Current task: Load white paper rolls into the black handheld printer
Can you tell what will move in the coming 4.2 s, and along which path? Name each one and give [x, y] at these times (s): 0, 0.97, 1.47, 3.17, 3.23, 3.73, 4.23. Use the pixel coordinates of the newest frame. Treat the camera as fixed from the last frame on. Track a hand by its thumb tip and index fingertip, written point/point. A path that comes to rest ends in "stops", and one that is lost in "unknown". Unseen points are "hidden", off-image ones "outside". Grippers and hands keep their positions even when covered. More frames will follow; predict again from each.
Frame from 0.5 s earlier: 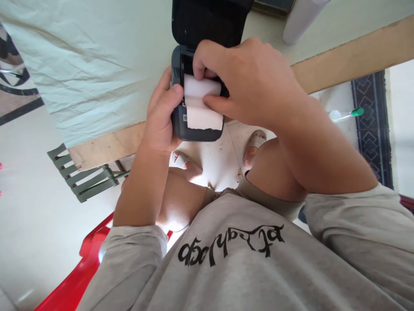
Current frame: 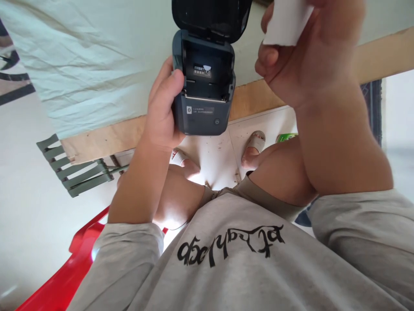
black handheld printer: [203, 76] [203, 74] [205, 74] [200, 81] [201, 83] [201, 65] [208, 74]
thick white paper roll with small core: [288, 21] [253, 46] stops
thin white paper roll with wide black core: hidden hidden hidden [215, 54] [213, 58] [200, 87] [211, 97]
left hand: [181, 64]/[193, 59] [182, 65]/[192, 55] [182, 64]/[193, 58] [182, 68]/[191, 57] [182, 68]/[191, 57] [199, 90]/[185, 42] [205, 101]/[186, 41]

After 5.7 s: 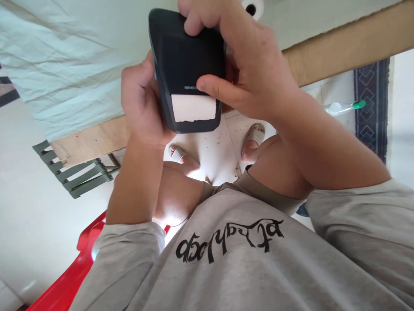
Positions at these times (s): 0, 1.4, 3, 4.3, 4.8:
black handheld printer: [188, 71] [188, 60] [188, 70] [186, 66] [189, 64]
thick white paper roll with small core: [252, 11] [252, 11] [252, 11] [258, 39] [258, 42]
thin white paper roll with wide black core: [193, 107] [194, 72] outside outside outside
right hand: [205, 82]/[189, 31] [237, 2]/[255, 41] [281, 15]/outside [258, 53]/[260, 15] [256, 38]/[255, 11]

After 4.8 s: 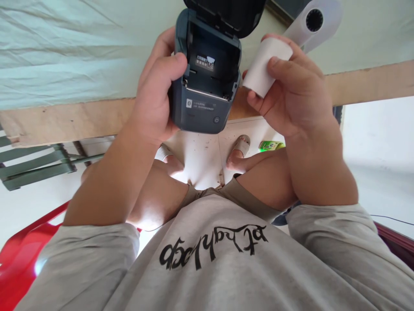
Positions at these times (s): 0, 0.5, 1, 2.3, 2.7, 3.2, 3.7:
black handheld printer: [209, 67] [207, 67] [200, 79] [213, 73] stops
thick white paper roll with small core: [267, 67] [261, 64] [228, 44] [212, 107] [209, 113] [209, 110] [209, 108]
left hand: [183, 58]/[197, 34] [181, 57]/[196, 36] [196, 86]/[194, 33] [203, 126]/[204, 30] [199, 88]/[199, 37] [177, 45]/[211, 51] [171, 42]/[207, 47]
right hand: [269, 63]/[268, 42] [274, 57]/[261, 43] [229, 64]/[234, 12] [269, 12]/outside [225, 82]/[217, 31] [224, 89]/[221, 24] [234, 83]/[221, 27]

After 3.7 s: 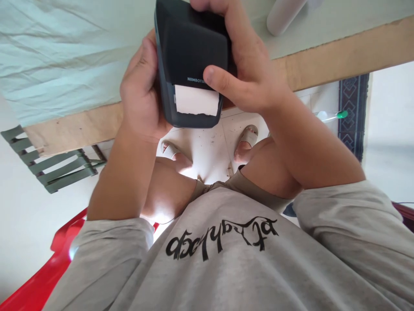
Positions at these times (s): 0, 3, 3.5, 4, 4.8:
thick white paper roll with small core: [197, 99] hidden outside stops
thin white paper roll with wide black core: [285, 15] [285, 15] outside [253, 13] [267, 11]
left hand: [148, 34]/[182, 32] [160, 41]/[175, 34] [165, 39]/[195, 31] [162, 42]/[176, 31] [161, 38]/[179, 39]

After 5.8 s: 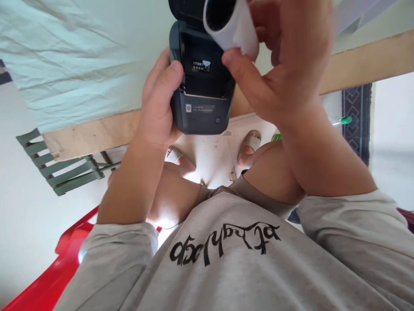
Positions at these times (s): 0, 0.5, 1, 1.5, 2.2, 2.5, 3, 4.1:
black handheld printer: [202, 76] [201, 80] [203, 72] [205, 62] [206, 79] [206, 80] [205, 78] [204, 68]
thin white paper roll with wide black core: [231, 28] [208, 56] [203, 82] [208, 84] [209, 114] [208, 114] [210, 108] [209, 79]
right hand: [234, 50]/outside [218, 64]/[217, 63] [214, 103]/[214, 101] unknown

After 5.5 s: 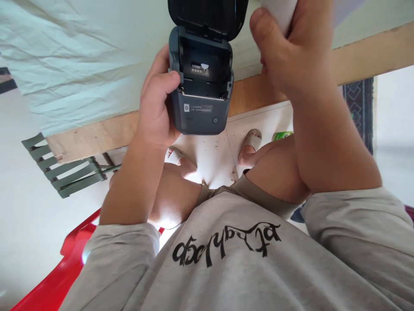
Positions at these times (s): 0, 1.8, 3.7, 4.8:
black handheld printer: [202, 73] [202, 66] [197, 80] [202, 64]
thick white paper roll with small core: hidden hidden [214, 36] [204, 86]
left hand: [176, 69]/[187, 43] [178, 69]/[188, 41] [180, 71]/[185, 39] [200, 106]/[186, 39]

